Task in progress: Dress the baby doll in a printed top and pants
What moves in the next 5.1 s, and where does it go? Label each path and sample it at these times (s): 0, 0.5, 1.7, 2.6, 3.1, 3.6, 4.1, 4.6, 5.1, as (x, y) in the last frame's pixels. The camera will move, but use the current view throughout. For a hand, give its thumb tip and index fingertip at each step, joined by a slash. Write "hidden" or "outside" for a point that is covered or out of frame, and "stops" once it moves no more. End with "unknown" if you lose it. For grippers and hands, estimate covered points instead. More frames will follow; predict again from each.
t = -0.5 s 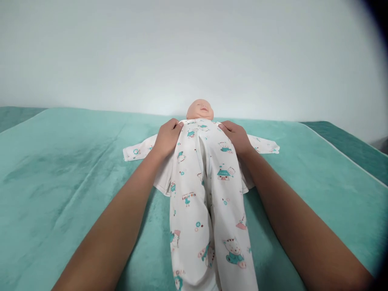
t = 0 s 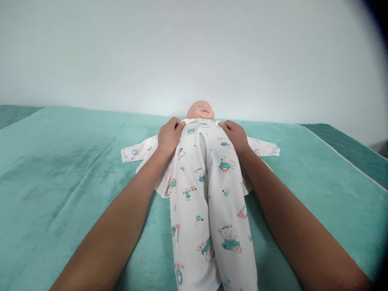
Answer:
white printed baby pants: (207, 194) (208, 200) (226, 251) (220, 241) (217, 218) (223, 225) (229, 234) (224, 254) (224, 254)
left hand: (183, 122)/(182, 128) (182, 139)/(187, 128) outside (170, 232)/(177, 221) (178, 196)/(187, 184) (193, 209)/(194, 190) (188, 208)/(188, 207) (176, 207)/(182, 214) (158, 194)/(168, 189)
right hand: (220, 124)/(226, 133) (221, 147)/(219, 130) outside (257, 225)/(244, 211) (233, 203)/(226, 200) (244, 211)/(236, 217) (250, 211)/(241, 217) (267, 192)/(261, 191) (267, 173)/(267, 174)

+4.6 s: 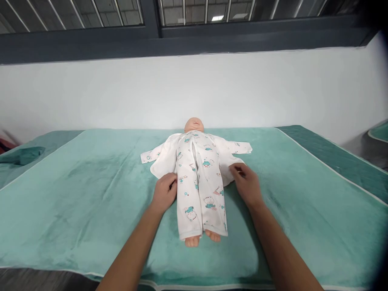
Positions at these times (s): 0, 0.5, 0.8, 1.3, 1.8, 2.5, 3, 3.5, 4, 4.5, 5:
white printed baby top: (197, 152) (198, 153) (197, 155) (197, 155) (198, 156) (197, 156) (197, 159) (198, 159) (197, 158) (197, 164) (198, 164)
left hand: (177, 180)/(181, 185) (166, 176)/(173, 173) (166, 175)/(173, 173) (166, 175)/(173, 174) (158, 174)/(156, 168) (160, 162)/(159, 158) (198, 170)/(207, 172) (195, 166)/(201, 169) (196, 167)/(204, 169) (193, 131)/(194, 133) (192, 129)/(191, 130)
right hand: (233, 169)/(231, 170) (235, 159)/(237, 160) (215, 162)/(221, 164) (216, 180)/(212, 181) (201, 138)/(204, 141) (202, 138)/(198, 137) (202, 139)/(190, 134) (194, 139)/(186, 141) (203, 134)/(197, 132) (196, 136)/(200, 138) (198, 126)/(199, 132)

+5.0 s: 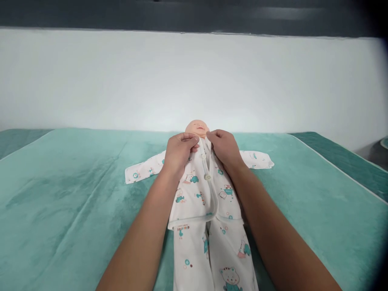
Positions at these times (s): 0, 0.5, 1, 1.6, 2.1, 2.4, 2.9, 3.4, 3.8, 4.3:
left hand: (201, 139)/(199, 140) (204, 140)/(203, 140) (203, 143)/(204, 140) (200, 142)/(205, 138) (200, 143)/(205, 137) (199, 145)/(205, 138) (198, 146)/(207, 136) (203, 142)/(207, 139) (200, 144)/(203, 141) (202, 144)/(203, 147)
right hand: (208, 134)/(210, 143) (207, 140)/(206, 145) (204, 144)/(203, 144) (202, 148)/(203, 145) (204, 146)/(201, 147) (204, 145)/(203, 151) (207, 148)/(204, 157) (209, 152)/(198, 145) (210, 152)/(205, 143) (210, 152)/(205, 145)

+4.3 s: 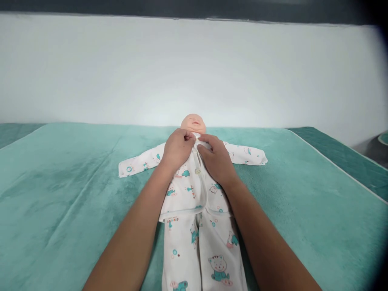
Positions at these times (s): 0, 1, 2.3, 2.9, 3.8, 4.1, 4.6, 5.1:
left hand: (194, 139)/(195, 142) (193, 136)/(193, 133) (188, 138)/(198, 134) (189, 145)/(194, 143) (197, 152)/(196, 156) (198, 154)/(198, 157) (203, 155)/(198, 154) (200, 155)/(194, 152)
right hand: (202, 146)/(197, 139) (203, 146)/(196, 138) (204, 145)/(199, 140) (199, 159)/(201, 151) (205, 155)/(203, 154) (201, 157)/(200, 155) (200, 163)/(198, 158) (197, 167)/(199, 154)

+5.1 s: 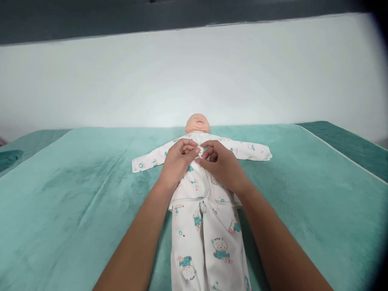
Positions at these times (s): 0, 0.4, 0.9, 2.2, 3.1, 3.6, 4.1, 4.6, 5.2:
left hand: (201, 149)/(197, 147) (199, 150)/(199, 154) (206, 171)/(203, 174) (209, 167)/(206, 167) (206, 165)/(204, 164) (205, 163)/(204, 165) (183, 146)/(182, 146) (173, 145)/(171, 143) (170, 143)/(168, 143)
right hand: (200, 160)/(201, 149) (204, 171)/(214, 171) (211, 165)/(217, 179) (203, 175)/(210, 173) (208, 162)/(210, 172) (208, 162)/(211, 171) (190, 196)/(193, 193) (180, 200)/(184, 205) (178, 208)/(184, 215)

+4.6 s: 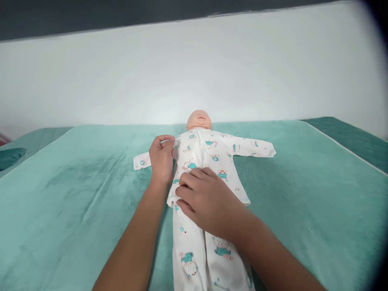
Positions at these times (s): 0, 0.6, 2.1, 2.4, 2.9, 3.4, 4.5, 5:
left hand: (175, 141)/(173, 139) (172, 139)/(169, 139) (174, 145)/(177, 138) (167, 161)/(169, 148) (140, 163)/(139, 151) (134, 164)/(136, 153) (133, 166)/(137, 154) (129, 169)/(135, 157)
right hand: (183, 196)/(187, 201) (180, 205)/(187, 212) (221, 148)/(220, 138) (229, 164)/(228, 150) (269, 150)/(270, 146) (268, 151)/(268, 143) (264, 150)/(275, 138) (250, 214)/(250, 193)

